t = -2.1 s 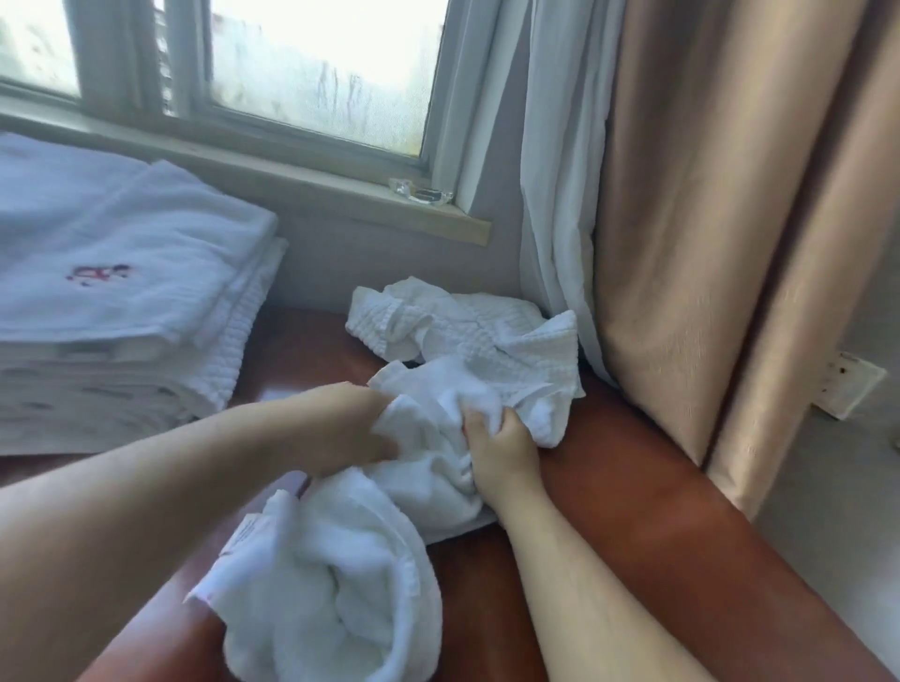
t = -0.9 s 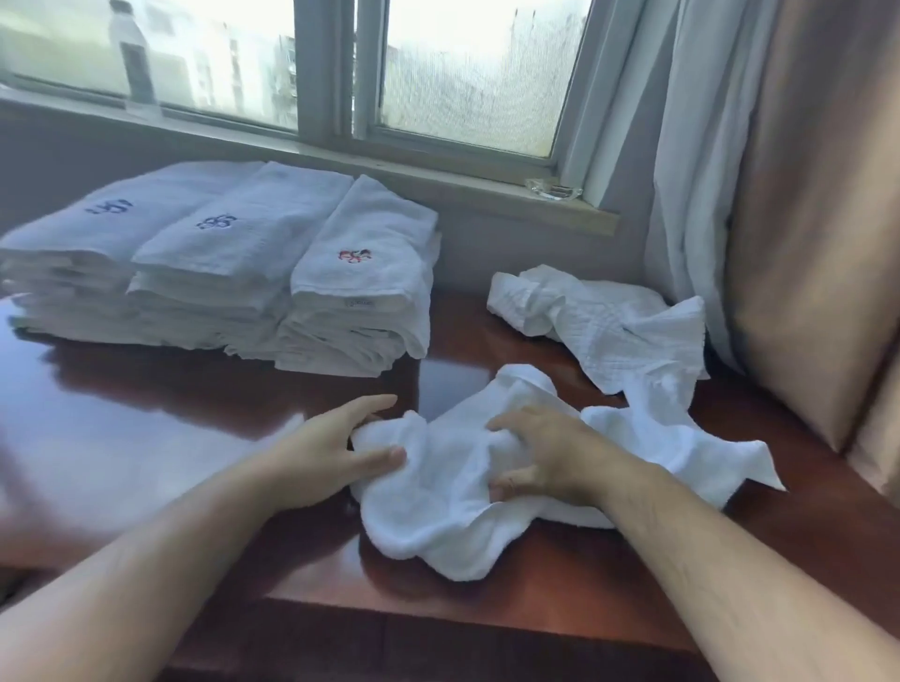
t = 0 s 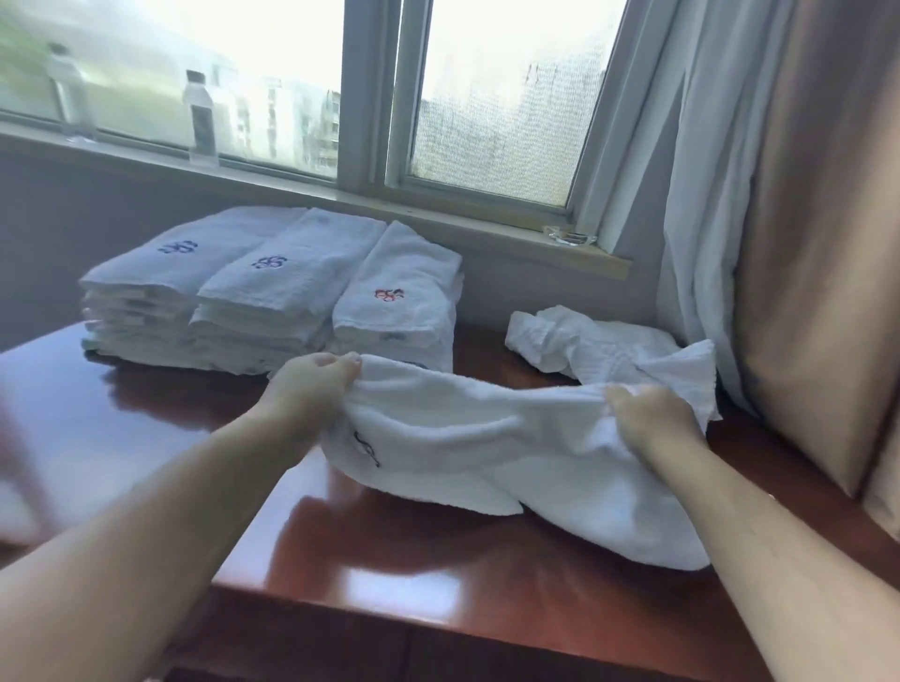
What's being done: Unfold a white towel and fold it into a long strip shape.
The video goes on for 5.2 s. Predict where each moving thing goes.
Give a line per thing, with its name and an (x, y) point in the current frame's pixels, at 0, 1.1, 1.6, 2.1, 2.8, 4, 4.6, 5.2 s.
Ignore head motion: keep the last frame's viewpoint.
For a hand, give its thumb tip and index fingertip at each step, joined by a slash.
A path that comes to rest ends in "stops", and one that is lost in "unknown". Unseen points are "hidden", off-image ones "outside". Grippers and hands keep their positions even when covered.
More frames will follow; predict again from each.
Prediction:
white towel with red flower logo: (513, 450) (473, 447) (477, 466) (458, 535) (421, 504) (407, 508) (435, 505) (425, 498)
left hand: (356, 355)/(364, 377) (379, 299)/(388, 303) (413, 406)/(430, 401) (409, 465)/(386, 441) (330, 394)/(332, 329) (545, 521)/(544, 467) (593, 536)/(565, 486) (578, 537)/(543, 460)
right hand: (613, 387)/(618, 410) (486, 517)/(484, 422) (517, 469)/(503, 476) (524, 537)/(513, 509) (456, 475)/(461, 492) (649, 451)/(640, 452) (639, 537)/(677, 527) (640, 535)/(643, 510)

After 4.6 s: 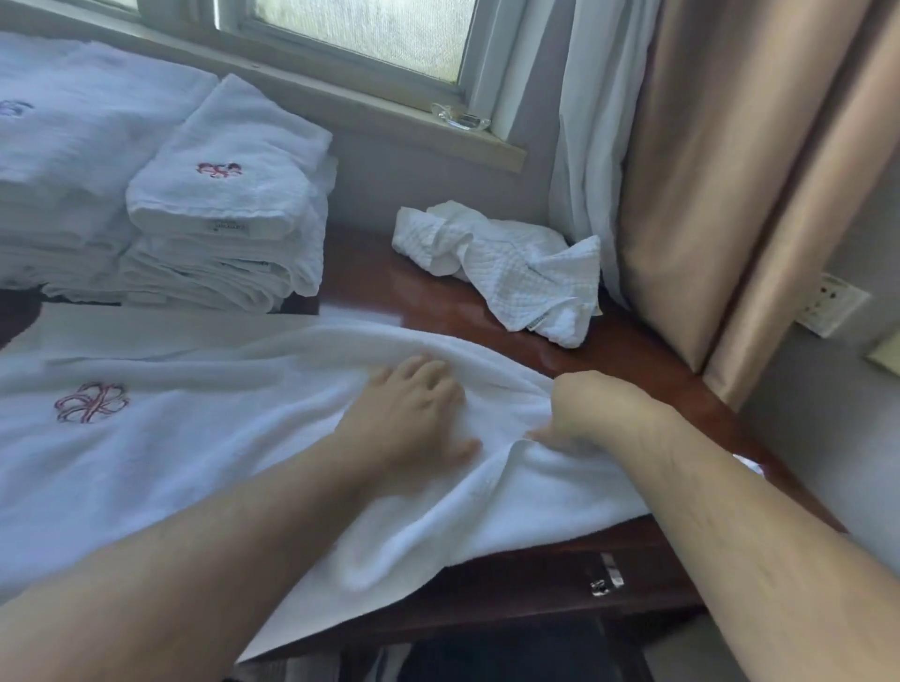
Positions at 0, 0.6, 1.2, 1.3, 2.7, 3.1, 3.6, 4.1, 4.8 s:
white towel with red flower logo: (309, 429) (297, 422) (303, 417) (302, 413) (295, 422) (298, 436) (368, 473) (387, 480) (397, 463)
left hand: (482, 437)/(455, 390) (466, 440)/(432, 366) (464, 446)/(434, 369) (462, 444)/(435, 368) (460, 441)/(429, 368) (449, 453)/(430, 385) (477, 410)/(477, 366) (463, 392)/(479, 366) (427, 336)/(419, 348)
right hand: (526, 431)/(561, 417) (527, 428)/(530, 404) (550, 348)/(549, 332) (547, 327)/(549, 289) (497, 483)/(556, 511) (515, 405)/(568, 400) (548, 379)/(595, 388) (541, 341)/(596, 354) (544, 342)/(588, 369)

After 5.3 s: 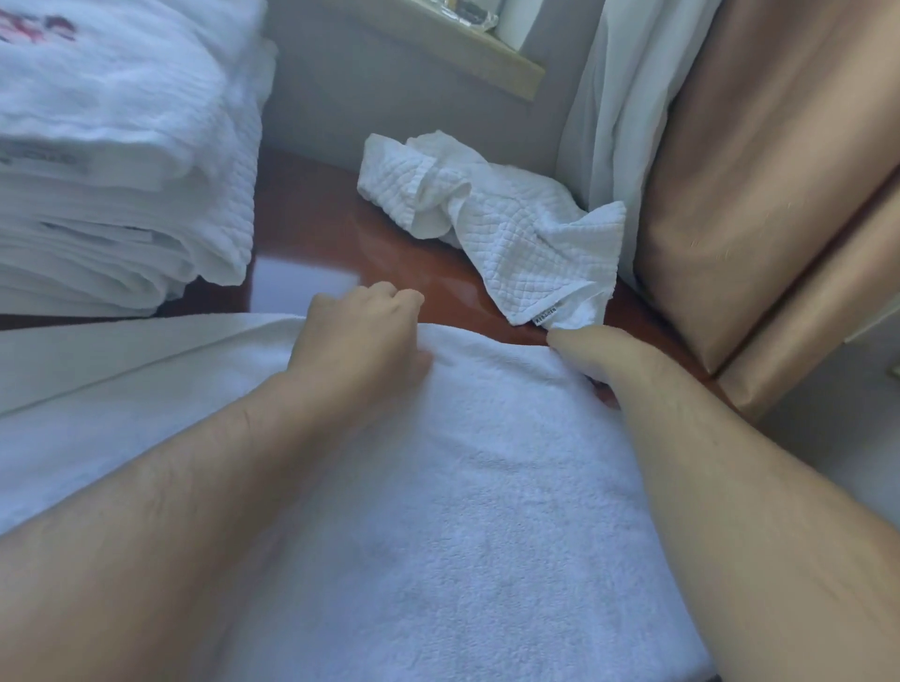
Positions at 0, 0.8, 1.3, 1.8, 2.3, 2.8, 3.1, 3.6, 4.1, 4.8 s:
white towel with red flower logo: (359, 499) (375, 514) (368, 520) (372, 488) (316, 516) (325, 550) (322, 548) (315, 542) (450, 605) (361, 603)
left hand: (418, 347)/(407, 317) (401, 347)/(408, 346) (402, 326)/(421, 320) (411, 319)/(413, 319) (493, 392)/(498, 388) (498, 462)/(486, 468) (530, 498)/(487, 506) (513, 497)/(520, 474) outside outside
right hand: (551, 334)/(571, 367) (628, 342)/(610, 390) (644, 348)/(635, 349) (609, 345)/(590, 344) (648, 342)/(632, 345) (717, 447)/(740, 489) (720, 473)/(748, 468) (593, 432)/(623, 405) (191, 547)/(203, 470) (9, 628)/(54, 460)

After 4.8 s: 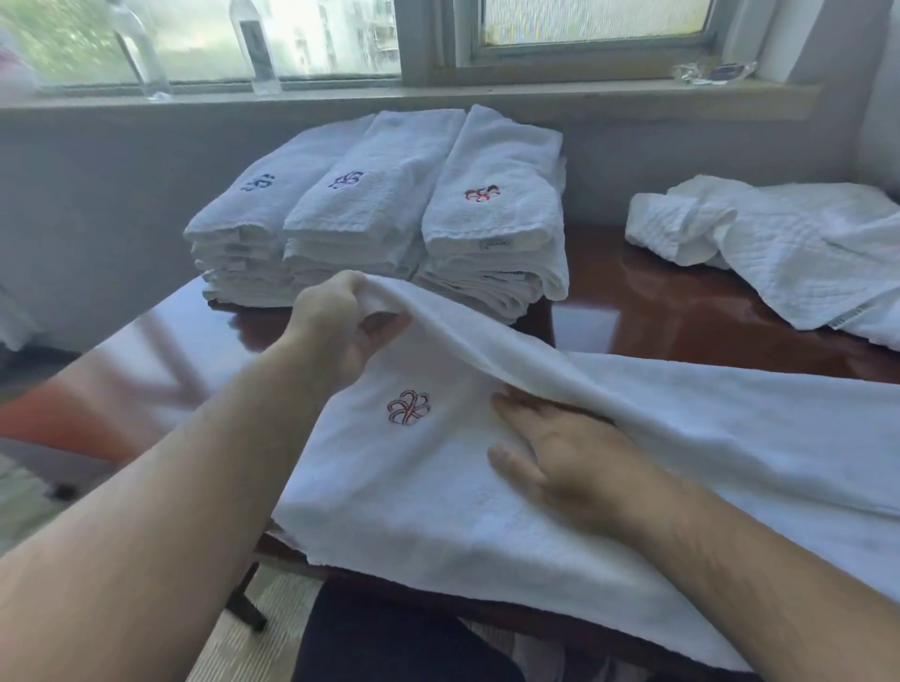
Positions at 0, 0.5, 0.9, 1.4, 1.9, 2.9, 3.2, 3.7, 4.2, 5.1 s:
white towel with red flower logo: (661, 464) (670, 469) (668, 474) (662, 476) (670, 480) (575, 466) (574, 469) (567, 465) (571, 465) (583, 467)
left hand: (370, 282)/(378, 284) (336, 335)/(353, 334) (331, 334)/(367, 329) (322, 355)/(323, 362) (342, 392)/(340, 342) (734, 443)/(740, 394) (758, 481)/(797, 461) (857, 513)/(848, 460) outside outside
right hand: (491, 438)/(492, 381) (520, 429)/(537, 406) (535, 414)/(537, 424) (528, 418)/(532, 435) (591, 448)/(550, 439) outside outside outside outside outside

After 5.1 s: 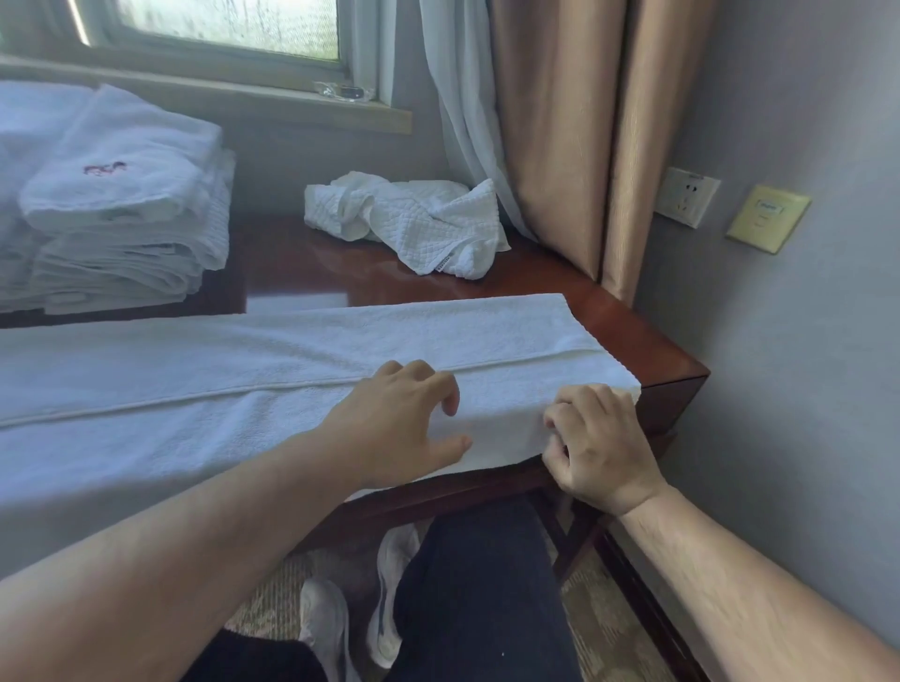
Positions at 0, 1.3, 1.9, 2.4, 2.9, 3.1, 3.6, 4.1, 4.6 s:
white towel with red flower logo: (267, 408) (289, 359) (348, 377) (368, 344) (291, 348) (297, 343) (273, 341) (260, 334) (250, 334)
left hand: (471, 441)/(451, 415) (416, 311)/(414, 316) (434, 318)/(431, 300) (205, 382)/(222, 314) (80, 449)/(101, 372) (89, 468)/(78, 378) outside/(20, 450) outside outside
right hand: (557, 426)/(559, 420) (576, 309)/(571, 310) (551, 305)/(565, 298) (270, 371)/(285, 357) (132, 356)/(162, 363) (140, 333)/(175, 347) (119, 391)/(115, 369) (110, 373)/(111, 370) (99, 348)/(109, 355)

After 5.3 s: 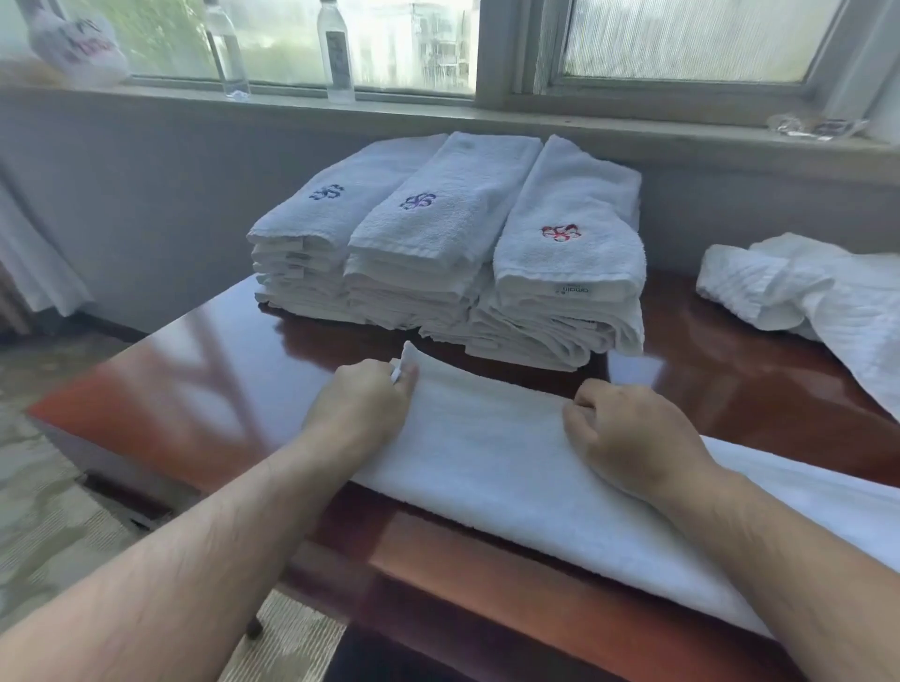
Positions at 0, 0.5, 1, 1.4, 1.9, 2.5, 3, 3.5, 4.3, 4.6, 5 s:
white towel with red flower logo: (710, 513) (806, 543) (691, 528) (696, 519) (716, 525) (810, 543) (782, 541) (797, 532) outside outside outside
left hand: (411, 345)/(387, 405) (480, 401)/(474, 371) (823, 484)/(800, 467) (815, 457)/(790, 448) (781, 442)/(805, 436) (441, 404)/(413, 380) (441, 403)/(389, 360) (450, 372)/(451, 289) outside outside outside
right hand: (572, 399)/(583, 421) (646, 432)/(673, 448) outside outside outside (623, 458)/(599, 449) (624, 467)/(601, 458) (615, 458)/(614, 475) outside outside outside

